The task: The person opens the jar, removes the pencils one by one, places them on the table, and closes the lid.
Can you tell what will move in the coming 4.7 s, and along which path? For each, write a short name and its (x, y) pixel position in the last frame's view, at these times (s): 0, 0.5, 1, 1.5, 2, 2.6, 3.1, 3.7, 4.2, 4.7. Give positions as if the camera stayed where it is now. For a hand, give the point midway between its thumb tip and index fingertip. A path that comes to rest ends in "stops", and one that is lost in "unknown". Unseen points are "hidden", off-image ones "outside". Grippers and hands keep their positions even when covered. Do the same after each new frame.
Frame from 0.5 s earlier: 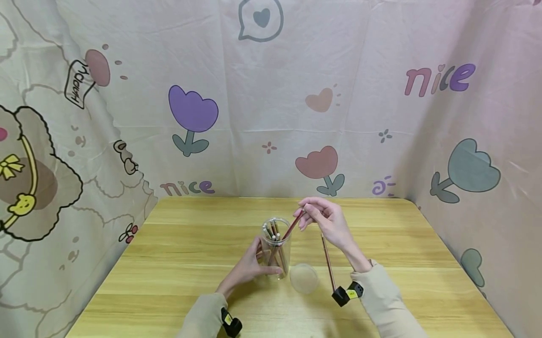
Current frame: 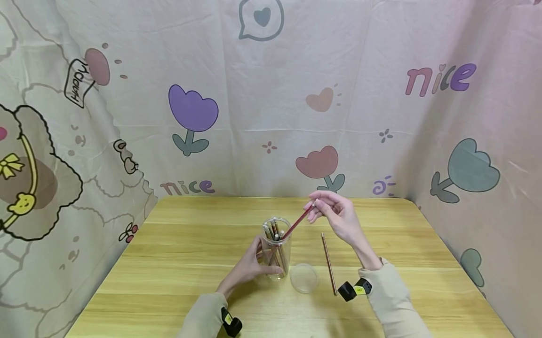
red pencil: (294, 226) (302, 221) (311, 215) (324, 217) (338, 224) (344, 238) (343, 247) (342, 251) (341, 255) (337, 259)
right hand: (305, 202) (318, 194) (334, 185) (348, 184) (354, 185) (346, 199) (339, 210) (334, 214) (329, 218) (330, 224)

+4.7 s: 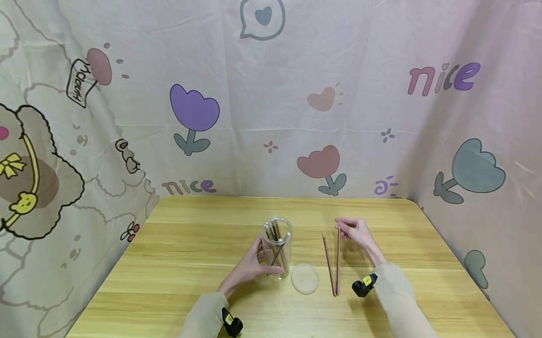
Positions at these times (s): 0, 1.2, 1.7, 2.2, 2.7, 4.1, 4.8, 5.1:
red pencil: (338, 259) (333, 264) stops
right hand: (331, 224) (322, 232) (320, 234) (319, 236) (318, 236) (313, 221) (290, 227) (284, 231)

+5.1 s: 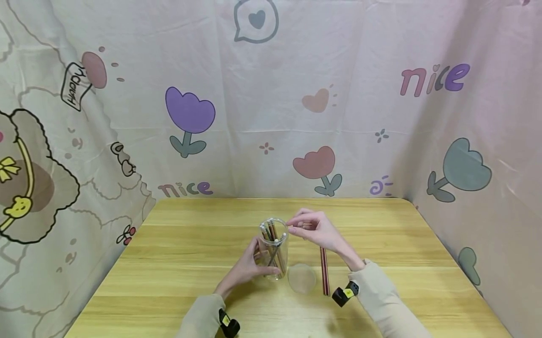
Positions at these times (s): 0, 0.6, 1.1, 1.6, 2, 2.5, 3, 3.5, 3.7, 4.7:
dark blue pencil: (274, 254) (274, 254) (274, 254) (274, 253) (274, 251) (275, 250) (279, 246) (281, 242) (282, 240) (287, 229)
right hand: (280, 231) (275, 236) (273, 236) (274, 236) (271, 231) (271, 229) (273, 222) (275, 214) (277, 212) (288, 208)

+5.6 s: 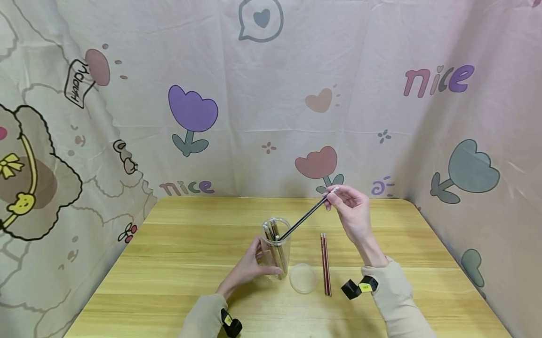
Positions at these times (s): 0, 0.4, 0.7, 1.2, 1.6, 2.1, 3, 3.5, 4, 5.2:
dark blue pencil: (306, 217) (316, 211) (320, 210) (330, 211) (339, 222) (341, 232) (338, 248) (337, 256) (335, 259) (333, 262)
right hand: (323, 195) (336, 192) (342, 192) (352, 189) (348, 194) (340, 201) (327, 219) (326, 228) (326, 233) (321, 239)

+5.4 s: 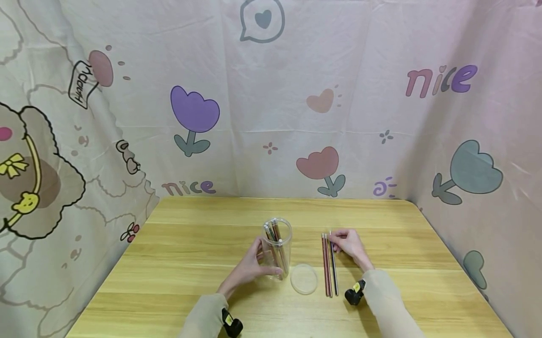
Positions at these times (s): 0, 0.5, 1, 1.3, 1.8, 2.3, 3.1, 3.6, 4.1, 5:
right hand: (322, 240) (322, 240) (321, 240) (321, 240) (321, 241) (321, 240) (323, 237) (314, 221) (289, 227) (272, 242)

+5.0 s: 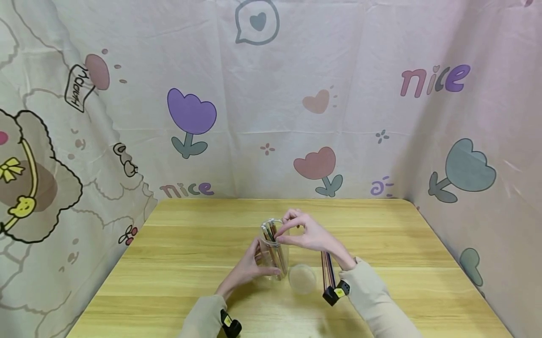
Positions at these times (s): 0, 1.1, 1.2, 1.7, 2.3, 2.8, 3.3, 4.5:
right hand: (269, 242) (262, 241) (262, 241) (262, 238) (265, 244) (267, 249) (266, 248) (268, 231)

